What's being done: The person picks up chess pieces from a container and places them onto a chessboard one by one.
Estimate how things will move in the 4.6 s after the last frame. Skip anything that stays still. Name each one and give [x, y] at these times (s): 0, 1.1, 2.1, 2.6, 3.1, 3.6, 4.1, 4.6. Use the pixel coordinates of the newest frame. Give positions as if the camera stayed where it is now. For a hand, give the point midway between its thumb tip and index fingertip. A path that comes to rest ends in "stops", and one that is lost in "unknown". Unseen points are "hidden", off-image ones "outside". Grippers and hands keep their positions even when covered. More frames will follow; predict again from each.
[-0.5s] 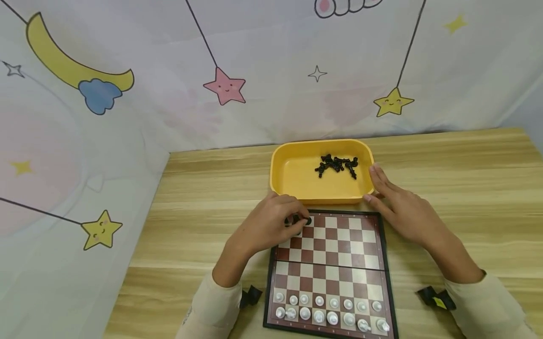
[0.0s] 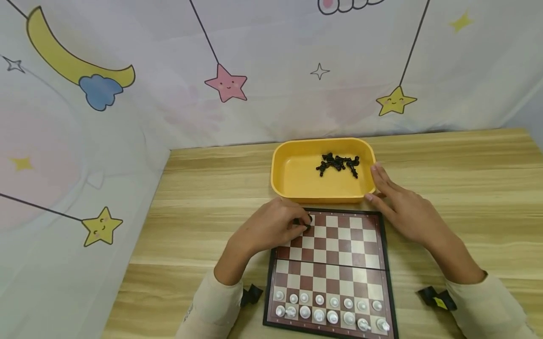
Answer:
left hand: [303, 226] [304, 229] [301, 225] [299, 220] [295, 210] [294, 207] [295, 192] [295, 183]

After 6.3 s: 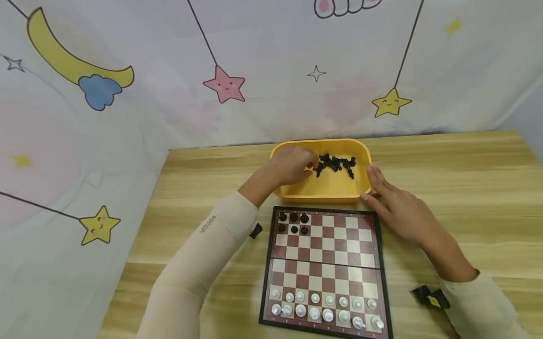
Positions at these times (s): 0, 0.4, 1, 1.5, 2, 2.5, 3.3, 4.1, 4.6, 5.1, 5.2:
left hand: [308, 171] [313, 163] [318, 159] [330, 157] [340, 163] [348, 160] [326, 161] [324, 163] [323, 157] [318, 158] [316, 159]

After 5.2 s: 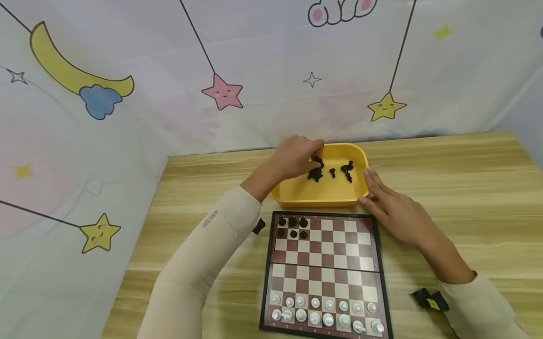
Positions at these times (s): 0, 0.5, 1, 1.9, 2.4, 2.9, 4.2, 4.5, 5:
tall black chess piece: [317, 160] [317, 164] [318, 167] [314, 189] [313, 198] [313, 205] [315, 222] stops
left hand: [314, 163] [313, 167] [317, 169] [312, 185] [308, 194] [308, 200] [313, 219] stops

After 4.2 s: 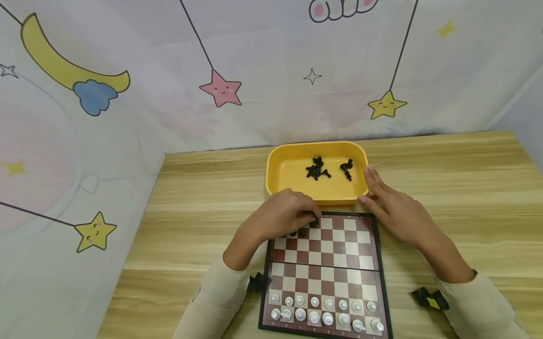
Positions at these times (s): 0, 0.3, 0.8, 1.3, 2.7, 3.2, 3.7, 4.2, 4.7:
left hand: [312, 218] [314, 219] [311, 218] [308, 214] [294, 171] [303, 174] [306, 171] [305, 173] [302, 167]

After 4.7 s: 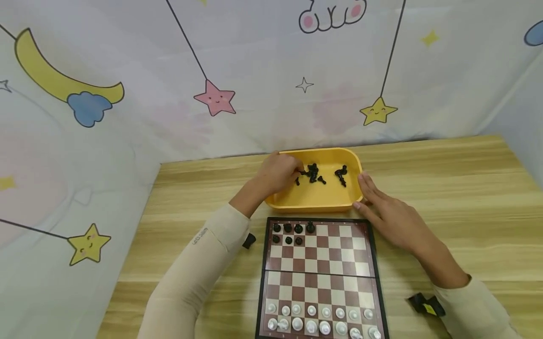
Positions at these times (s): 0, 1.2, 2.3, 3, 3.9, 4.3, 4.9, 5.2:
black chess pawn: [301, 173] [303, 186] [305, 209] [307, 228] [308, 244] stops
black chess pawn: [297, 182] [310, 194] [289, 187] stops
left hand: [297, 173] [296, 184] [296, 209] [305, 229] [305, 242] [304, 243] [304, 241] [295, 223]

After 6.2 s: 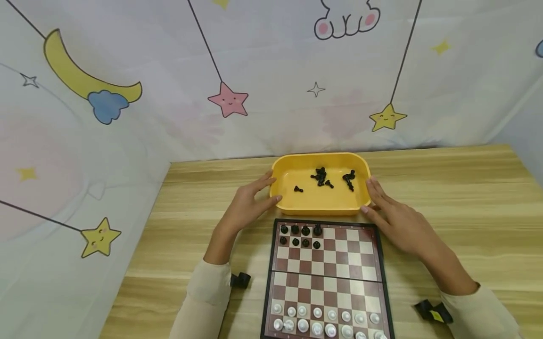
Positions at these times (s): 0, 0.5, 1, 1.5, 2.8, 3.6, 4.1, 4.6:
tall black chess piece: hidden hidden hidden hidden [345, 177] [342, 177] [343, 180] [348, 188]
right hand: [359, 192] [360, 191] [359, 192] [356, 194] [345, 188] [348, 183] [352, 181] [342, 183]

